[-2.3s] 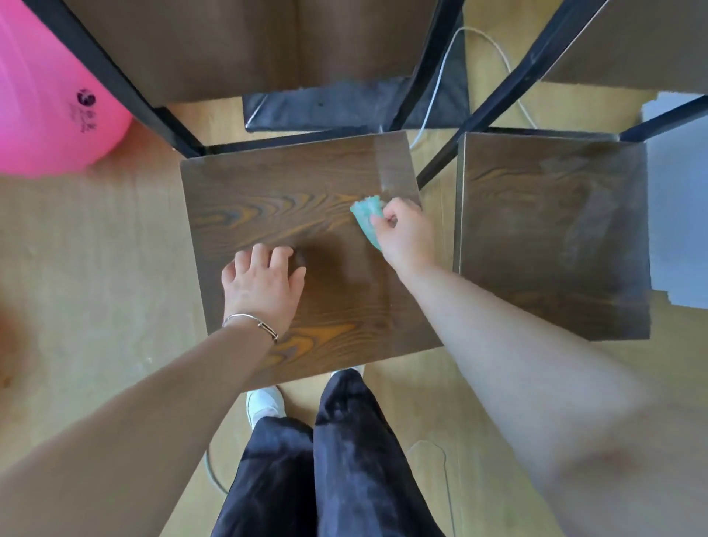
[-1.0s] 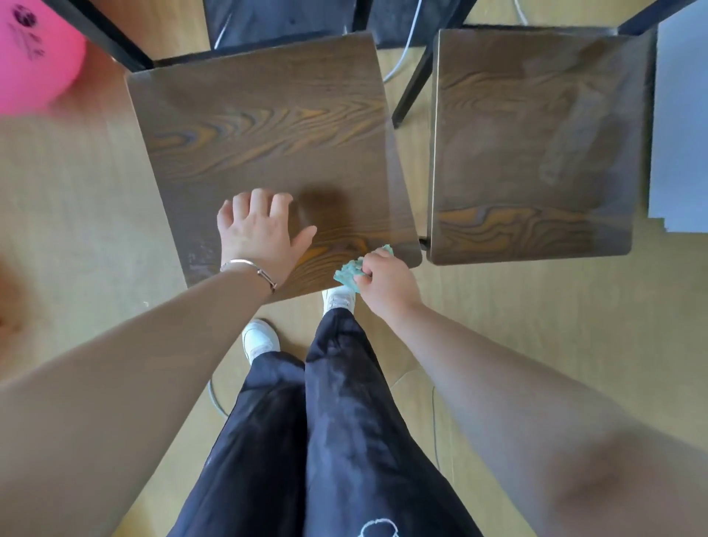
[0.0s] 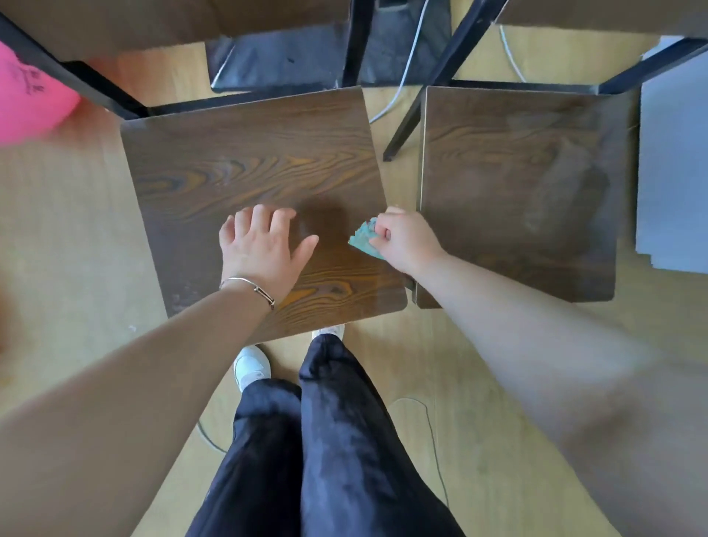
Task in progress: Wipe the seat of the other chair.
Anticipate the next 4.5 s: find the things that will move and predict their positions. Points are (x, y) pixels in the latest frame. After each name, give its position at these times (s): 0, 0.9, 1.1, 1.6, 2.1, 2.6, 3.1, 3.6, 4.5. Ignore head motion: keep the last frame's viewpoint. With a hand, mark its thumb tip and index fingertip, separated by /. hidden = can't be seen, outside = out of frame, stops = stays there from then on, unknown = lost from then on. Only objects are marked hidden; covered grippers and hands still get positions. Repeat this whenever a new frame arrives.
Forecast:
teal striped cleaning cloth: (366, 238) (384, 288) (348, 293) (205, 308) (210, 296) (351, 222) (187, 280) (244, 229) (253, 186)
left hand: (311, 235)/(286, 215) (260, 291)/(240, 270) (218, 300)/(198, 281) (115, 330)/(95, 312) (124, 319)/(104, 299) (172, 277)/(153, 254) (92, 319)/(71, 299) (145, 303)/(123, 284) (121, 266)/(103, 247)
right hand: (375, 239)/(386, 244) (389, 288)/(391, 297) (355, 296)/(357, 303) (212, 310)/(221, 316) (221, 295)/(229, 304) (357, 217)/(359, 228) (195, 277)/(205, 281) (252, 224)/(262, 237) (262, 186)/(273, 190)

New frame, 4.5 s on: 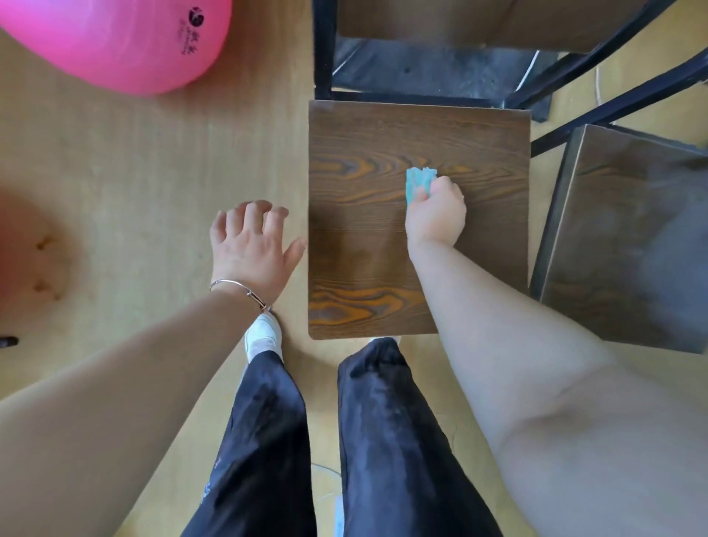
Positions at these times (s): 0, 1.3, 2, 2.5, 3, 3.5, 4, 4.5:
teal striped cleaning cloth: (419, 184) (529, 126) (359, 102) (296, 153) (304, 324) (425, 151) (402, 304) (493, 159)
left hand: (299, 237)/(278, 215) (363, 164)/(337, 149) (268, 186)/(243, 171) (231, 226)/(209, 209) (276, 299)/(259, 273) (353, 219)/(332, 197) (374, 279)/(355, 255) (445, 212)/(422, 189)
right hand: (432, 186)/(436, 191) (540, 118)/(541, 129) (366, 98)/(375, 100) (306, 150)/(314, 157) (309, 338)/(309, 330) (438, 147)/(443, 150) (408, 314)/(406, 305) (503, 158)/(510, 165)

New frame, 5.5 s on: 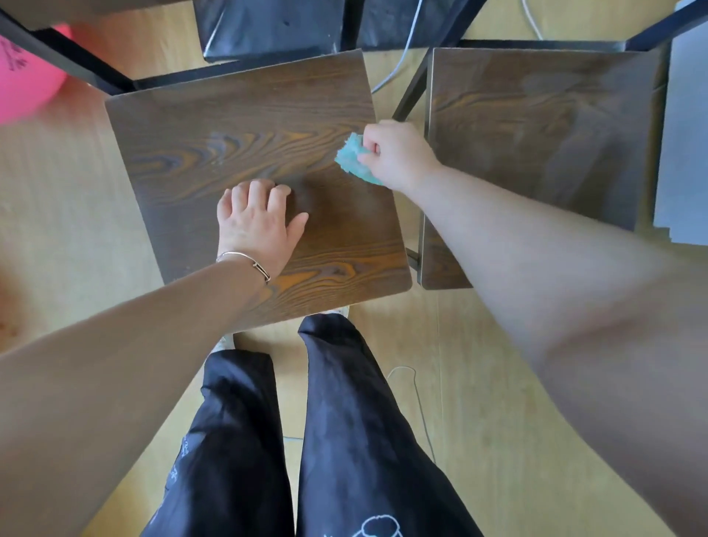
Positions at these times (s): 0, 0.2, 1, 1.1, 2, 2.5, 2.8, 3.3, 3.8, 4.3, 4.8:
teal striped cleaning cloth: (355, 158) (363, 197) (282, 261) (251, 258) (204, 341) (243, 202) (251, 187) (244, 189) (297, 195) (265, 199) (276, 222)
left hand: (300, 214)/(280, 191) (296, 223)/(276, 200) (158, 286)/(139, 261) (137, 293)/(118, 269) (118, 318)/(101, 292) (174, 262)/(153, 236) (186, 258)/(166, 236) (194, 251)/(175, 228) (232, 240)/(216, 214) (250, 207)/(247, 203) (225, 240)/(229, 220)
right hand: (365, 152)/(375, 156) (375, 198)/(387, 204) (294, 265)/(295, 274) (260, 262)/(266, 268) (208, 351)/(215, 348) (265, 198)/(263, 187) (232, 215)/(241, 194) (250, 199)/(250, 195) (325, 195)/(324, 188) (291, 196)/(288, 192) (327, 219)/(318, 198)

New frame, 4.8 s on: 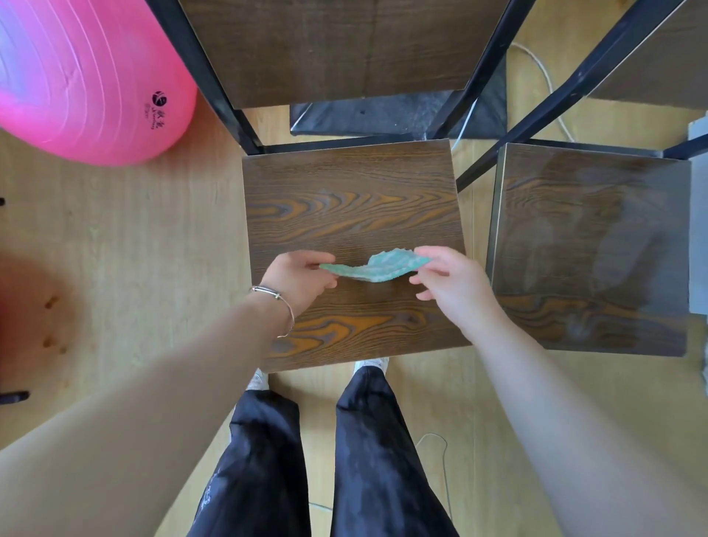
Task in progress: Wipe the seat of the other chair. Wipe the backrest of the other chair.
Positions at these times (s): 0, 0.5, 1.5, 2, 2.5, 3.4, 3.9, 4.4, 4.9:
teal striped cleaning cloth: (378, 266) (375, 252) (342, 247) (273, 190) outside (228, 126) outside (236, 51) (287, 87)
left hand: (332, 277)/(337, 260) (311, 249)/(302, 221) (246, 277)/(229, 245) (170, 225)/(147, 184) (58, 92)/(5, 23) (130, 181)/(114, 155) (119, 166)/(114, 148) (158, 165)/(154, 154) (201, 133)/(187, 115)
right hand: (425, 268)/(416, 250) (415, 232)/(426, 227) (344, 262)/(342, 248) (269, 193)/(284, 194) outside (220, 133)/(233, 151) outside (234, 59)/(252, 82) (288, 91)/(298, 103)

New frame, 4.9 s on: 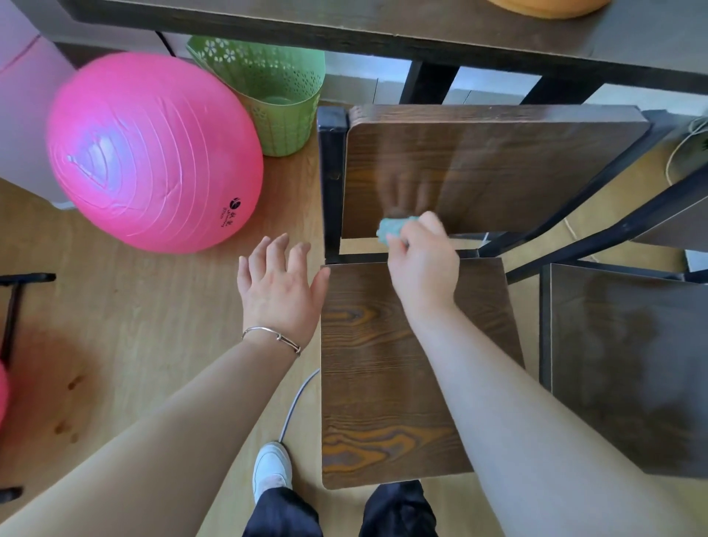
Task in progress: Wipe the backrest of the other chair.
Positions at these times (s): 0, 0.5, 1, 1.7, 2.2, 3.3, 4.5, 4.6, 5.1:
teal striped cleaning cloth: (395, 230) (468, 127) (414, 172) (517, 143) (473, 227) (633, 153) (502, 355) (502, 377) (496, 380)
left hand: (322, 265)/(303, 245) (360, 259)/(338, 238) (367, 272)/(344, 250) (391, 265)/(363, 236) (428, 236)/(392, 204) (475, 257)/(435, 230) (429, 325)/(402, 298) (432, 346)/(406, 317) (396, 386)/(373, 352)
right hand: (395, 233)/(403, 243) (464, 137)/(473, 155) (415, 179)/(424, 186) (519, 147)/(526, 162) (471, 236)/(478, 235) (633, 161)/(627, 172) (513, 353)/(512, 362) (512, 378)/(511, 386) (504, 378)/(511, 384)

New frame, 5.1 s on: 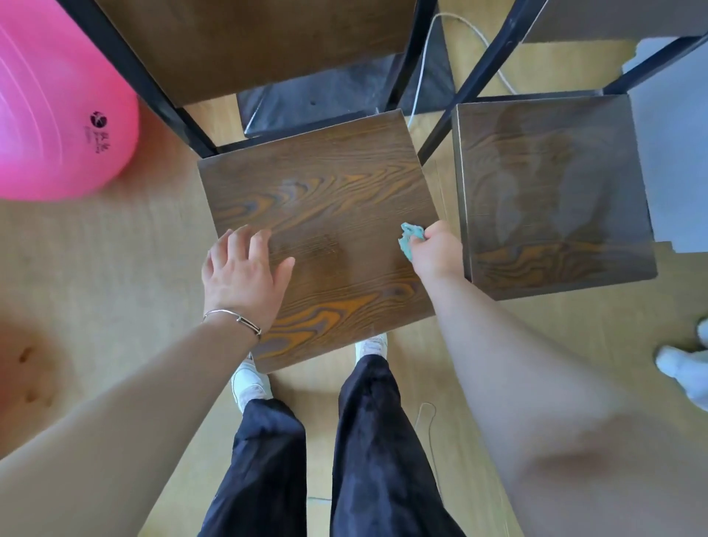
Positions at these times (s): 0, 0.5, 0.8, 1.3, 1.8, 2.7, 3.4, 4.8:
teal striped cleaning cloth: (412, 239) (281, 313) (419, 289) (329, 342) (424, 262) (290, 256) (363, 309) (301, 151)
left hand: (288, 258)/(262, 233) (245, 311)/(226, 285) (279, 328)/(265, 297) (281, 327)/(268, 297) (295, 314)/(277, 288) (219, 325)/(199, 309) (211, 357)/(196, 331) outside
right hand: (418, 235)/(426, 239) (289, 311)/(287, 306) (424, 293)/(426, 289) (340, 341)/(338, 337) (432, 268)/(431, 261) (307, 264)/(299, 261) (379, 313)/(368, 307) (335, 116)/(342, 109)

